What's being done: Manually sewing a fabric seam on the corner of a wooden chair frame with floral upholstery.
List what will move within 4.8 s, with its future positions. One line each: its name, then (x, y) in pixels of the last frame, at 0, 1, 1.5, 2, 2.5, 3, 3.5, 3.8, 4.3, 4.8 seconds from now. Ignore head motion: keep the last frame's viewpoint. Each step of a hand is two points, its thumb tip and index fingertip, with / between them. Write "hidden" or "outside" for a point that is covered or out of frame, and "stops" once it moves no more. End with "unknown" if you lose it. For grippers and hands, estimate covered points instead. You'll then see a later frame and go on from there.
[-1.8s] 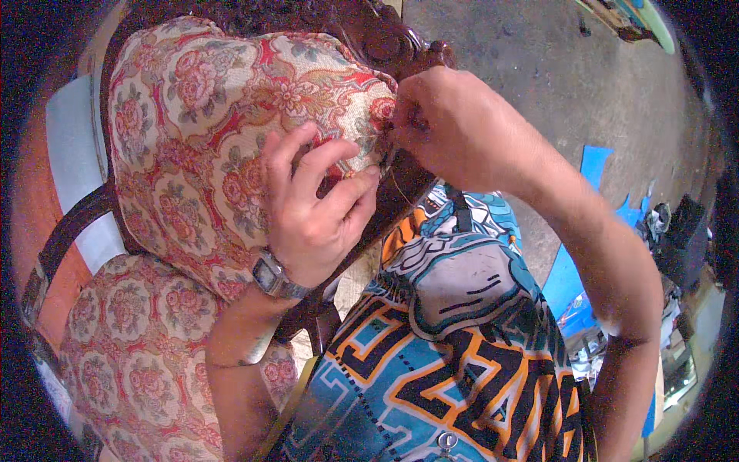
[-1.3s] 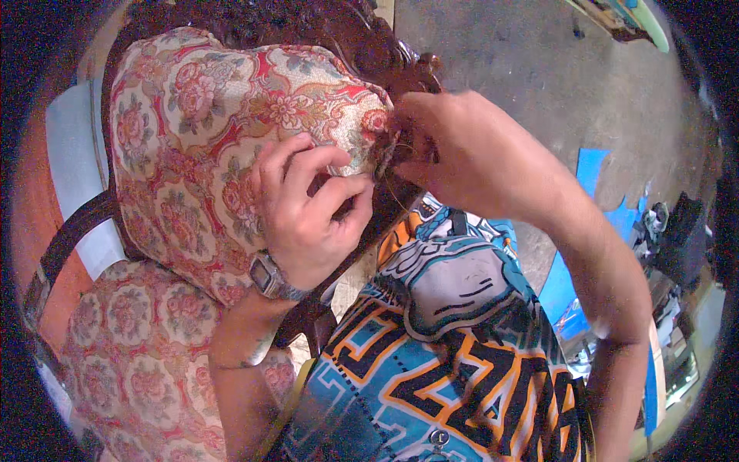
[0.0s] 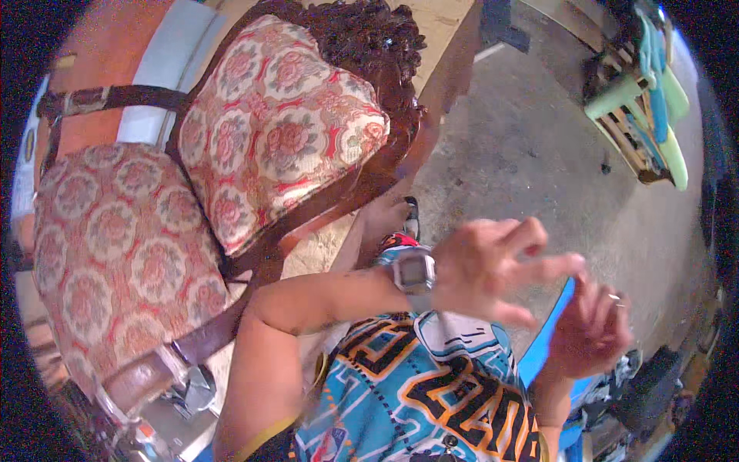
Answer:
curved sewing needle: (615, 298) (555, 226) (488, 187) (409, 149) (358, 219) (352, 230) (346, 240) (352, 241) (430, 170) (397, 162)
tan sewing thread: hidden (363, 203) (368, 202) (368, 195) (372, 188) (384, 185) (370, 194) (376, 202) (383, 183) (368, 193)
left hand: (543, 301)/(562, 263) (335, 241)/(322, 265) (343, 247)/(326, 265) (338, 254)/(337, 236) (354, 285)/(350, 255) (356, 65)/(348, 54) (369, 153)/(386, 107) (368, 160)/(396, 125) stops
right hand: (625, 319)/(616, 299) (553, 224)/(547, 232) (405, 163)/(406, 151) (409, 155)/(419, 156) (363, 219)/(361, 225) (391, 218)/(391, 224) (352, 245)/(358, 241) (355, 250)/(362, 246) (429, 178)/(432, 168) (402, 163)/(404, 160)

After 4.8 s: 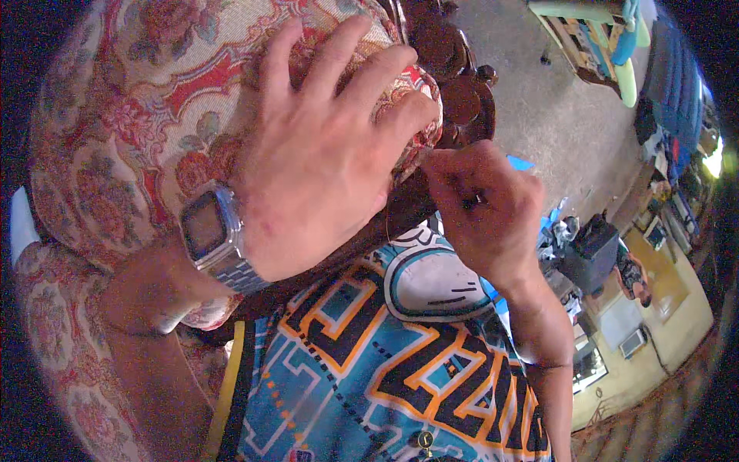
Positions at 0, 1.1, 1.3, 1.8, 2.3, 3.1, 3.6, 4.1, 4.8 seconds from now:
curved sewing needle: (421, 165) (424, 174) (421, 172) (425, 171) (405, 180) (426, 177) (424, 167) (384, 149) (393, 131)
tan sewing thread: (388, 229) (376, 241) (375, 236) (380, 238) (372, 239) (379, 232) hidden hidden (366, 197)
left hand: (360, 158)/(415, 106) (356, 170)/(416, 120) (355, 164)/(415, 115) (359, 159)/(419, 109) (351, 171)/(412, 117) (353, 167)/(417, 114) (353, 168)/(419, 116) (342, 163)/(385, 123) (322, 191)/(333, 180)
right hand: (429, 166)/(436, 165) (436, 178)/(442, 184) (434, 180)/(439, 184) (436, 179)/(444, 185) (416, 197)/(426, 187) (430, 188)/(444, 191) (426, 185)/(429, 176) (396, 184)/(399, 168) (392, 170)/(403, 149)

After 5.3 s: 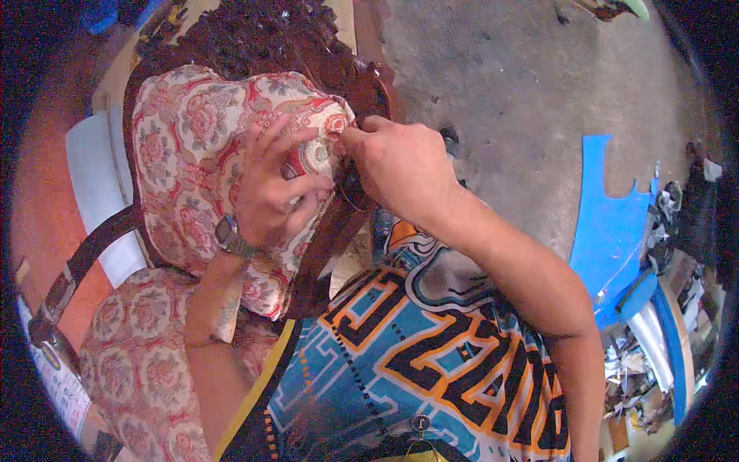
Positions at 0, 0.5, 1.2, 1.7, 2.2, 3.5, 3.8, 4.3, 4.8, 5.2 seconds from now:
curved sewing needle: (341, 134) (386, 85) (524, 272) hidden hidden (207, 151) (218, 161) (230, 149) stops
tan sewing thread: (350, 201) (354, 207) (354, 199) (366, 265) (333, 220) (346, 211) (385, 161) (386, 192) (388, 180) (387, 190)
left hand: (312, 193)/(322, 186) (324, 200)/(320, 188) (465, 320)/(478, 275) (310, 224)/(299, 210) (327, 256)/(305, 274) (422, 266)/(417, 260) (449, 209)/(445, 233) (435, 210)/(455, 231) (414, 208)/(445, 199) (418, 189)/(413, 172)
right hand: (362, 152)/(355, 138) (386, 158)/(377, 113) (533, 321)/(499, 300) (627, 248)/(627, 253) (548, 127)/(547, 143) (244, 127)/(239, 115) (244, 145)/(244, 131) outside outside unknown

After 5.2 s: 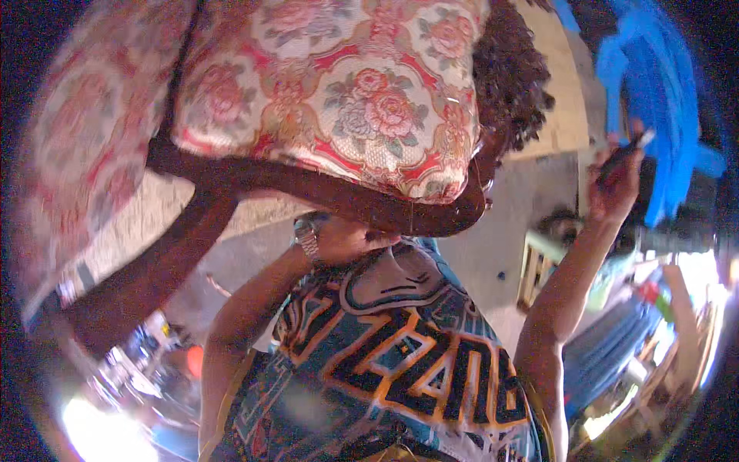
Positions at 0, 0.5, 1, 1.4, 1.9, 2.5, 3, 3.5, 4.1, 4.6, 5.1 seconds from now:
curved sewing needle: (453, 102) (453, 102) (453, 102) (453, 102) hidden hidden hidden hidden (455, 101) (559, 163) (593, 346)
tan sewing thread: (372, 211) (417, 227) (420, 230) (423, 229) (426, 228) (412, 228) (414, 223) (387, 205) (387, 204) (402, 205) (410, 263)
red-handled pliers: (621, 158) (431, 209) (428, 199) (416, 197) (434, 230) (420, 231) (471, 285) (557, 164) (555, 127) stops
left hand: (393, 242)/(393, 227) (396, 248)/(410, 235) (394, 247)/(405, 238) (394, 248)/(416, 241) (397, 245)/(412, 235) (395, 241)/(402, 232) (389, 244)/(388, 234) (352, 249)/(353, 241) (318, 318)/(300, 305) (292, 310)/(286, 295) (323, 300)/(317, 265)
right hand: (637, 154)/(625, 133) (442, 246)/(437, 230) (445, 240)/(453, 221) (442, 231)/(451, 212) (436, 245)/(436, 242) (407, 245)/(401, 239) (447, 284)/(452, 273) (544, 167)/(546, 170) (422, 87)/(434, 86) (582, 137)/(558, 129) (590, 306)/(579, 320)

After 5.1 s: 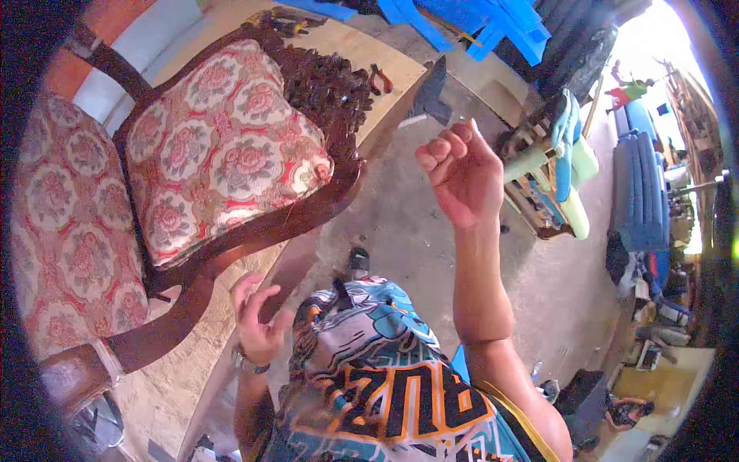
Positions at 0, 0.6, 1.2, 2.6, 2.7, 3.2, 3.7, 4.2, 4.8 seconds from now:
curved sewing needle: (464, 119) (468, 116) (604, 206) (297, 218) (297, 214) (292, 239) hidden hidden hidden
tan sewing thread: (294, 219) (444, 159) (316, 223) (292, 222) (297, 220) (297, 224) (292, 223) (290, 226) (287, 231)
left hand: (292, 310)/(273, 287) (424, 174)/(417, 170) (374, 278)/(383, 243) (279, 273)/(273, 275) (282, 286)/(278, 283) (280, 218)/(276, 194) (270, 212)/(274, 207) (266, 223)/(270, 205) (242, 237)/(240, 214)
right hand: (473, 122)/(467, 135) (480, 115)/(474, 129) (609, 206)/(602, 202) (302, 225)/(295, 241) (305, 223)/(296, 239) (298, 246)/(292, 262) (288, 245)/(284, 263) (284, 252)/(283, 268) (284, 258)/(283, 272)

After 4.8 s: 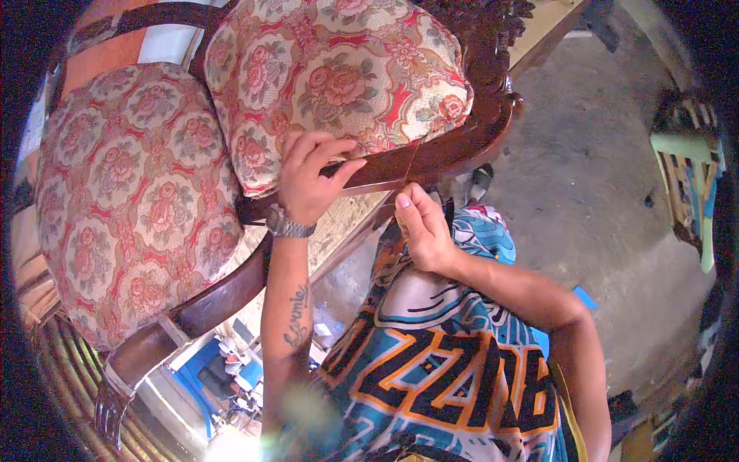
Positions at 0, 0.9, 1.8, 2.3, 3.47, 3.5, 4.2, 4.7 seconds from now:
curved sewing needle: hidden hidden hidden hidden hidden hidden (521, 231) (466, 130)
tan sewing thread: (410, 163) (404, 163) (421, 152) (419, 156) (432, 172) (432, 173) (432, 177) (438, 152)
left hand: (350, 165)/(346, 142) (409, 114)/(427, 67) (396, 131)/(412, 113) (401, 140)/(412, 135) (412, 144)/(419, 128) (412, 143)/(419, 129) (416, 148)/(418, 142) (414, 146)/(421, 137)
right hand: (399, 199)/(397, 211) (395, 198)/(396, 207) (397, 202)/(398, 205) (389, 213)/(395, 213) (406, 230)/(410, 233) (405, 230)/(408, 233) (518, 229)/(514, 233) (472, 134)/(481, 137)

